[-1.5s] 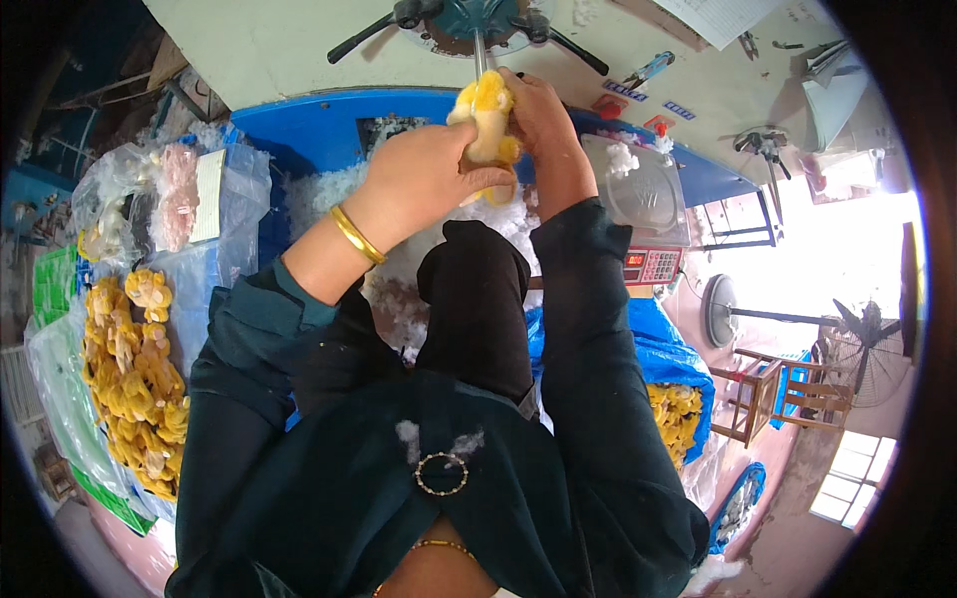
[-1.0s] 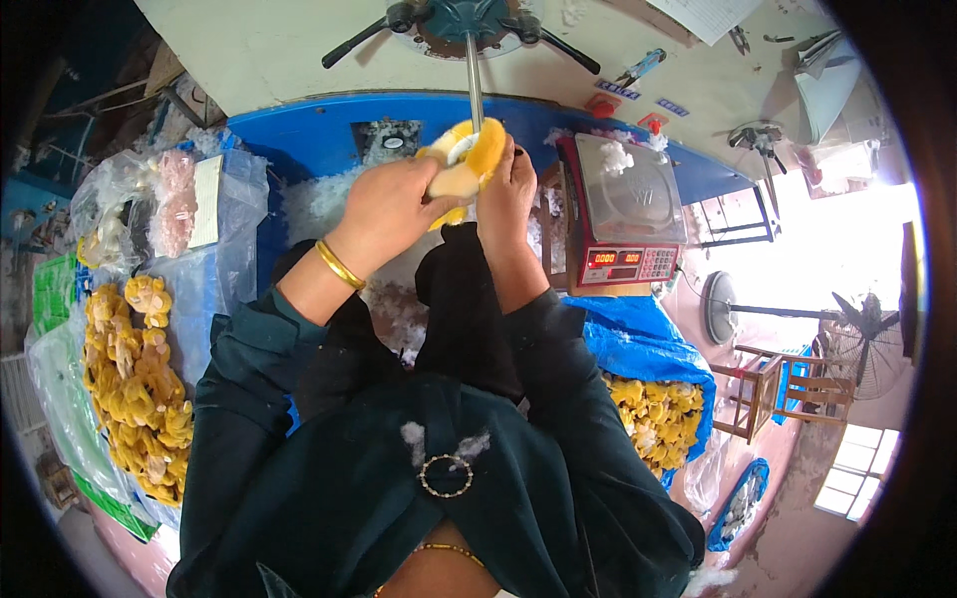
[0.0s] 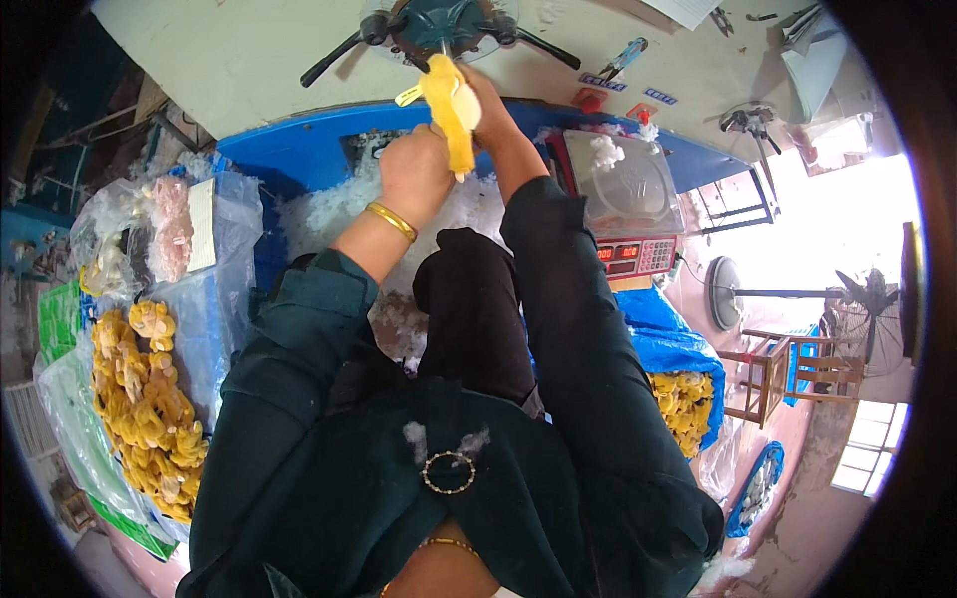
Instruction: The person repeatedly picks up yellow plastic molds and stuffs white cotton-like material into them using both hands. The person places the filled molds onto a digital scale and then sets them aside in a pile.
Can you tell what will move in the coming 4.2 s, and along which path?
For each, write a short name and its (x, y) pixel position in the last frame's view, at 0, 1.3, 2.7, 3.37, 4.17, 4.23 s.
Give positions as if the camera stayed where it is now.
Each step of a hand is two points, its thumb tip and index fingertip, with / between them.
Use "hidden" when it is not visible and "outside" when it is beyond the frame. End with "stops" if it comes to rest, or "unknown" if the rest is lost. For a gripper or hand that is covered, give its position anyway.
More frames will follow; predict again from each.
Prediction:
yellow plush toy: (450, 111) (438, 124) (453, 157) (598, 194) (605, 203) (571, 194)
left hand: (451, 152)/(437, 145) (441, 138)/(443, 145) (460, 125)/(486, 136) (416, 218)/(438, 244) (387, 280)/(403, 288) (387, 283)/(401, 291)
right hand: (433, 93)/(427, 78) (459, 83)/(447, 89) (441, 101)/(431, 111) (639, 187)/(632, 192) (618, 225)/(628, 205) (589, 226)/(595, 209)

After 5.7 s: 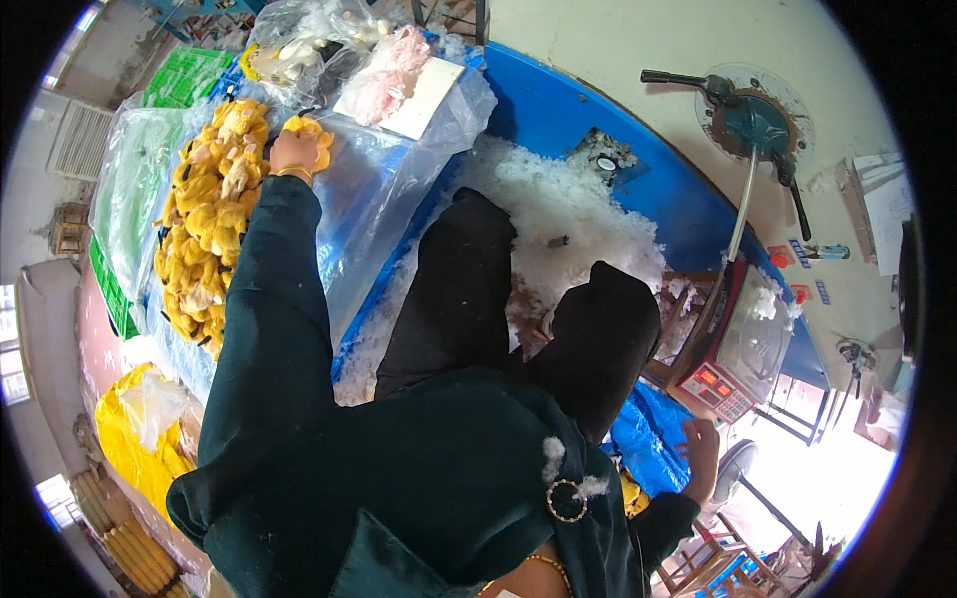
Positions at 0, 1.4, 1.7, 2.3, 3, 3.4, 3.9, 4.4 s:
yellow plush toy: (305, 142) (707, 293) (731, 280) (736, 285) (703, 280) (711, 274) (723, 291) (739, 264)
left hand: (311, 133)/(298, 138) (673, 274)/(687, 260) (693, 232)/(708, 229) (702, 236)/(711, 230) (733, 222)/(708, 222) (734, 218)/(717, 211) (723, 258)/(708, 240) (736, 252)/(696, 239)
right hand: (684, 427)/(689, 425) (707, 296)/(713, 294) (726, 288)/(736, 293) (731, 291)/(735, 298) (688, 290)/(686, 284) (710, 260)/(716, 268) (708, 277)/(712, 270) (688, 256)/(702, 272)

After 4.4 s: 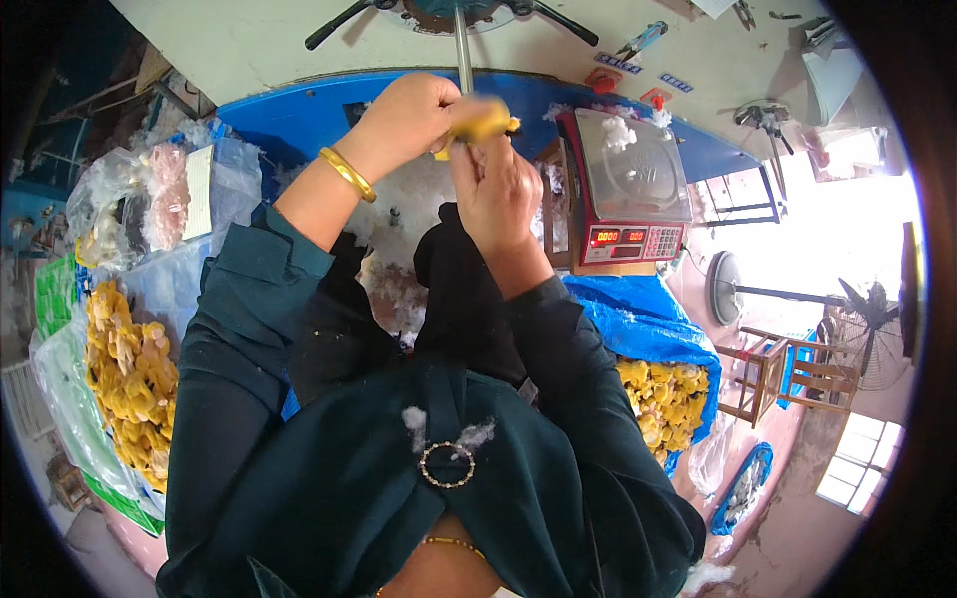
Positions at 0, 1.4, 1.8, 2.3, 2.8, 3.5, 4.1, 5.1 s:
yellow plush toy: (478, 124) (462, 187) (455, 135) (454, 121) (451, 81) (451, 100) (445, 120) (464, 136)
left hand: (493, 112)/(449, 133) (453, 205)/(417, 184) (471, 147)/(470, 164) (464, 159)/(450, 161) (451, 131)/(449, 124) (491, 139)/(489, 132) (444, 124)/(444, 125) (475, 121)/(486, 113)
right hand: (451, 155)/(476, 157) (484, 142)/(466, 138) (474, 96)/(448, 103) (450, 82)/(434, 78) (440, 62)/(433, 54) (460, 62)/(458, 68) (479, 85)/(460, 86) (457, 80)/(439, 92)

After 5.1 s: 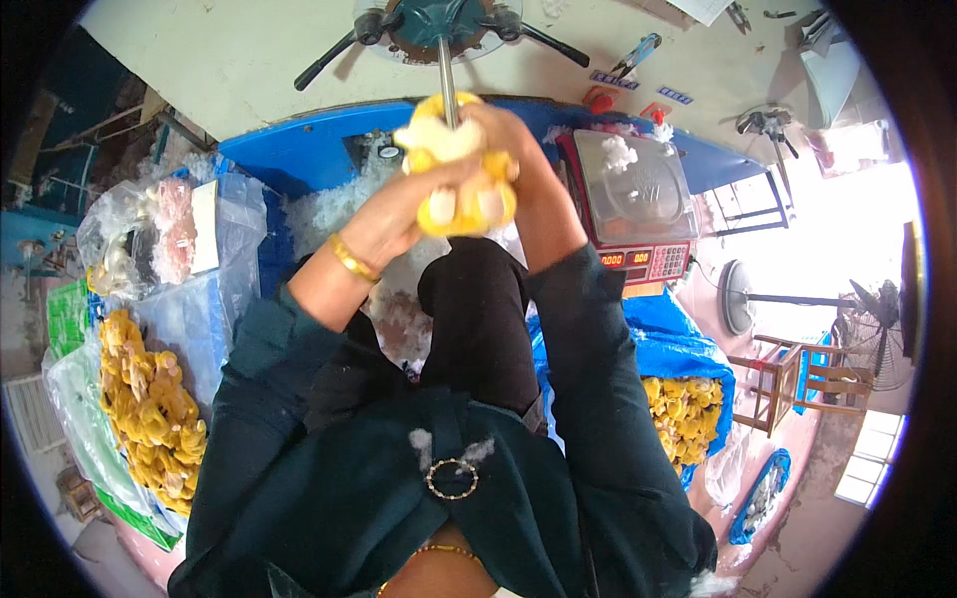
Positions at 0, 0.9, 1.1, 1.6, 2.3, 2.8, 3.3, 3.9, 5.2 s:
yellow plush toy: hidden hidden hidden hidden (158, 369) (211, 281) (366, 285) (437, 294) (464, 179)
left hand: (464, 158)/(477, 146) (437, 141)/(467, 144) (443, 132)/(476, 138) (443, 157)/(477, 158) (179, 355)/(165, 358) (186, 304)/(183, 282) (317, 276)/(323, 259) (402, 290)/(405, 271) (430, 182)/(424, 169)
right hand: (447, 114)/(430, 126) (432, 114)/(423, 122) (458, 103)/(436, 105) (443, 146)/(440, 135) (630, 297)/(635, 293) (442, 277)/(433, 260) (382, 313)/(377, 286) (435, 309)/(440, 286) (485, 179)/(501, 174)

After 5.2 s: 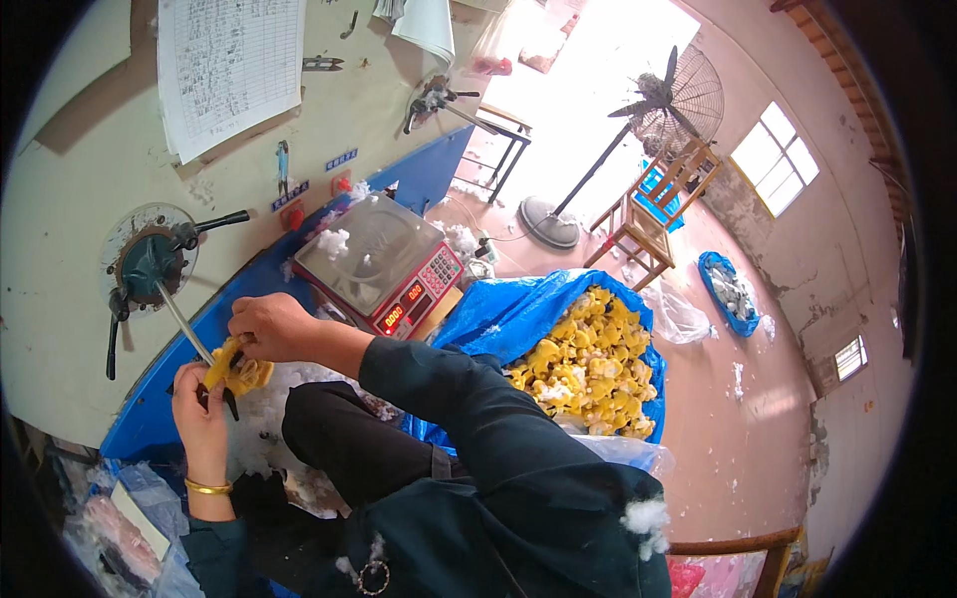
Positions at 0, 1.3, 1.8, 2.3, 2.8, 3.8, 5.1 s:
left hand: (220, 386)/(211, 381) (203, 376)/(200, 369) (201, 365)/(198, 359) (209, 343)/(208, 366) (194, 329)/(191, 349) (219, 341)/(216, 374) (247, 417)/(223, 407)
right hand: (248, 356)/(253, 344) (251, 365)/(249, 353) (242, 354)/(241, 340) (244, 379)/(255, 362) (217, 379)/(236, 370) (239, 394)/(251, 375) (238, 360)/(236, 359)

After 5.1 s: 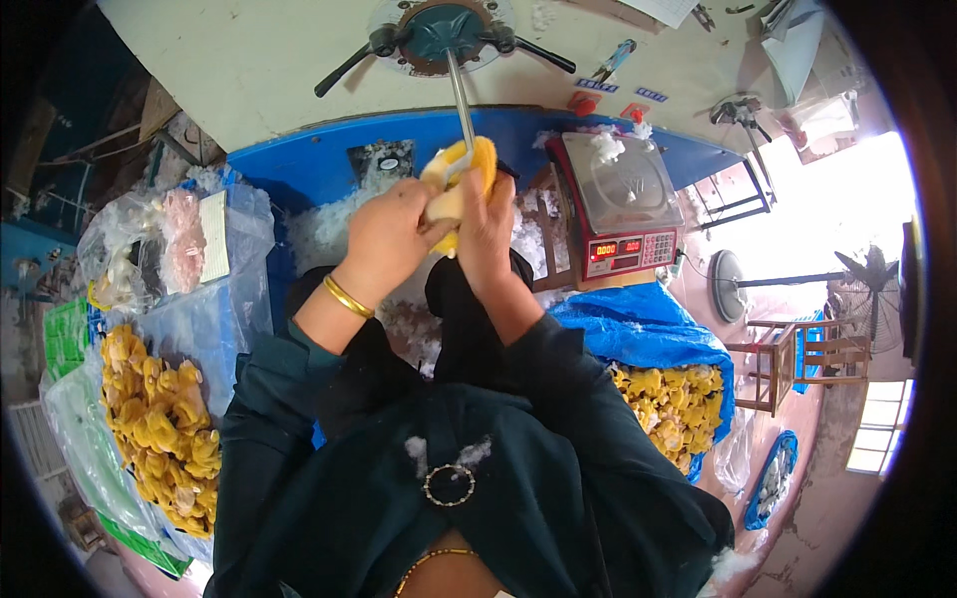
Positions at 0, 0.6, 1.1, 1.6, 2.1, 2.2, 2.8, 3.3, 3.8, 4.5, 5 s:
yellow plush toy: (458, 187) (461, 157) (457, 148) (455, 142) (452, 134) (450, 154) (463, 168) (460, 179) (464, 179) (545, 191) (621, 202)
left hand: (446, 223)/(432, 196) (473, 183)/(463, 203) (457, 195)/(450, 197) (479, 173)/(482, 189) (442, 141)/(436, 161) (434, 154)/(431, 171) (452, 179)/(465, 174) (456, 149)/(475, 154) (460, 151)/(476, 165) (421, 215)/(443, 235) (403, 262)/(416, 274)
right hand: (483, 170)/(474, 167) (471, 128)/(453, 128) (456, 123)/(449, 116) (461, 105)/(459, 111) (471, 96)/(457, 105) (480, 113)/(462, 119) (480, 120)/(464, 127) (448, 144)/(443, 133) (468, 119)/(443, 125) (574, 167)/(574, 171) (644, 252)/(658, 243)

